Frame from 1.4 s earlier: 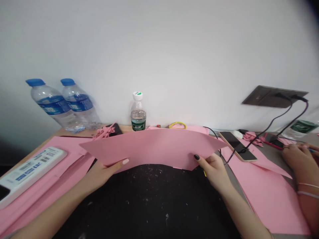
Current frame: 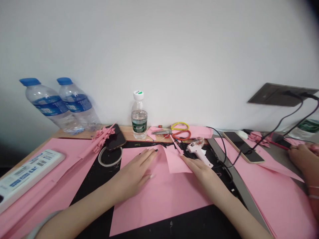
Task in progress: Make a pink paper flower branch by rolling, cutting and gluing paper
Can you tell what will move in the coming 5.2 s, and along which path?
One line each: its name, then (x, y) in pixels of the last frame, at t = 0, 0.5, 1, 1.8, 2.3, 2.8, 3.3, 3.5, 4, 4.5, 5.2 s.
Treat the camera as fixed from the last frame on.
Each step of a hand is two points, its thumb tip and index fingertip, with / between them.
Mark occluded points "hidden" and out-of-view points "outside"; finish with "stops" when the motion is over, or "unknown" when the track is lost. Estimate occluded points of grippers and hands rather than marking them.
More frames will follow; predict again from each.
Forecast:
pink paper sheet: (157, 187) (155, 192) (152, 196) (148, 198) (148, 200) (147, 201) (147, 201) (147, 201) (147, 184) (147, 180) (149, 185)
left hand: (151, 173)/(158, 154) (152, 174)/(165, 162) (157, 175)/(164, 164) (158, 191)/(166, 167) (158, 191)/(166, 168) (157, 192)/(166, 169) (157, 193)/(166, 169) (158, 192)/(166, 172) (160, 220)/(172, 191) (158, 216)/(172, 195) (169, 197)/(175, 175)
right hand: (197, 171)/(180, 155) (187, 185)/(172, 173) (182, 203)/(164, 192) (184, 208)/(166, 191) (190, 195)/(172, 181) (190, 196)/(172, 182) (189, 195)/(172, 182) (188, 195)/(171, 183) (189, 196)/(171, 183) (191, 197)/(172, 183) (187, 197)/(171, 182)

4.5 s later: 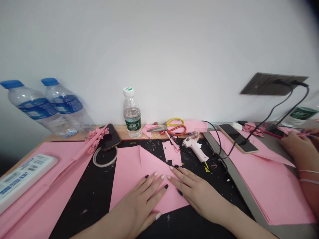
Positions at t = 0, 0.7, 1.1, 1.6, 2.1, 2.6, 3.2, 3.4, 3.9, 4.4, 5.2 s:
pink paper sheet: (144, 178) (145, 182) (147, 182) (144, 183) (145, 183) (144, 183) (143, 179) (145, 179) (145, 177) (144, 177) (149, 184)
left hand: (155, 212)/(169, 190) (166, 193)/(171, 171) (166, 193)/(171, 170) (166, 192)/(174, 174) (165, 192)/(173, 174) unknown
right hand: (188, 191)/(168, 179) (184, 191)/(168, 178) (202, 180)/(187, 166) (201, 194)/(184, 180) (210, 195)/(190, 184) (223, 211)/(206, 194) (203, 213)/(184, 187) (195, 204)/(179, 176) (163, 178)/(156, 159) (140, 162)/(138, 147) (178, 172)/(183, 178)

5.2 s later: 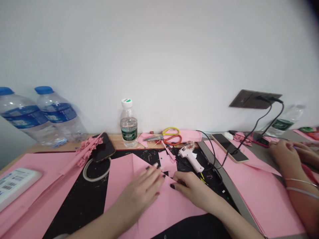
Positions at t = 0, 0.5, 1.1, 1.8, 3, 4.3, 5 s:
pink paper sheet: (145, 198) (141, 202) (153, 187) (154, 186) (158, 191) (158, 172) (153, 182)
left hand: (159, 190)/(167, 179) (144, 167)/(127, 174) unknown
right hand: (175, 184)/(180, 190) (190, 166)/(203, 171) (177, 169)/(178, 170) (175, 176)/(176, 166) (181, 172)/(180, 171) (183, 174)/(181, 163) (200, 164)/(196, 164)

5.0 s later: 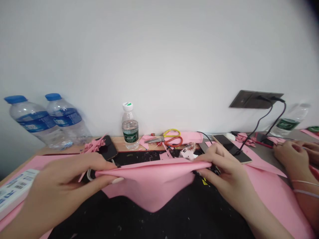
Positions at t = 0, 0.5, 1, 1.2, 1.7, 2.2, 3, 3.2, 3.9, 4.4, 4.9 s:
pink paper sheet: (152, 181) (160, 158) (159, 185) (158, 185) (156, 191) (152, 196) (148, 195) (148, 194) (148, 194) (148, 195) (153, 196)
left hand: (117, 175)/(114, 175) (97, 123)/(118, 131) (130, 174)/(131, 184) (130, 173)/(133, 180) (125, 181)/(138, 176) (125, 194)/(138, 175) (133, 197)/(138, 176) (131, 198)/(138, 177) (133, 198)/(137, 176) (133, 198)/(139, 176) (144, 191)/(150, 176)
right hand: (197, 164)/(193, 164) (194, 137)/(200, 148) (178, 166)/(177, 170) (180, 168)/(173, 156) (169, 181)/(157, 173) (169, 188)/(157, 180) (172, 190)/(156, 183) (170, 191)/(156, 184) (170, 194)/(156, 184) (171, 196)/(155, 185) (173, 198)/(156, 185)

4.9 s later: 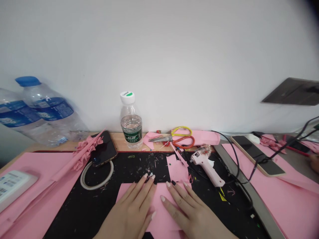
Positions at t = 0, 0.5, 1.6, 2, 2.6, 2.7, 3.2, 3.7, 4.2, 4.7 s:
pink paper sheet: (159, 212) (159, 211) (162, 216) (160, 215) (164, 217) (165, 216) (165, 213) (169, 211) (172, 203) (170, 204)
left hand: (148, 205)/(156, 186) (147, 206)/(158, 186) (149, 206)/(161, 188) (148, 208)/(157, 188) (125, 206)/(135, 185) (124, 206)/(134, 186) (121, 219)/(130, 186) (116, 193)/(128, 183) (132, 177)/(135, 168) (131, 181)/(135, 174)
right hand: (183, 215)/(162, 199) (184, 217)/(163, 198) (173, 231)/(161, 190) (161, 222)/(161, 186) (185, 211)/(184, 182) (187, 210)/(187, 182) (215, 197)/(203, 183) (194, 186)/(188, 189) (195, 171)/(196, 176) (192, 176)/(187, 176)

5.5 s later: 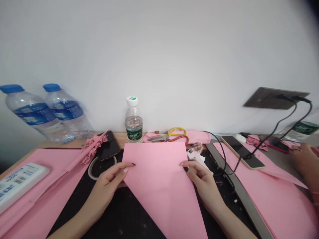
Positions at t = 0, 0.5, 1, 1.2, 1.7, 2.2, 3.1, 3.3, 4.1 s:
pink paper sheet: (162, 183) (163, 186) (165, 191) (166, 195) (167, 203) (167, 207) (166, 212) stops
left hand: (131, 167)/(131, 161) (139, 184)/(138, 171) (135, 183)/(135, 174) (135, 182)/(134, 180) (135, 181)/(117, 193) (141, 182)/(138, 186) (154, 193)/(142, 200) (154, 191)/(142, 193) (155, 191)/(144, 194)
right hand: (185, 168)/(184, 168) (177, 182)/(176, 168) (181, 184)/(177, 174) (183, 183)/(178, 178) (185, 181)/(189, 187) (168, 197)/(183, 193) (169, 201)/(183, 195) (167, 196)/(181, 194) (163, 190)/(176, 192)

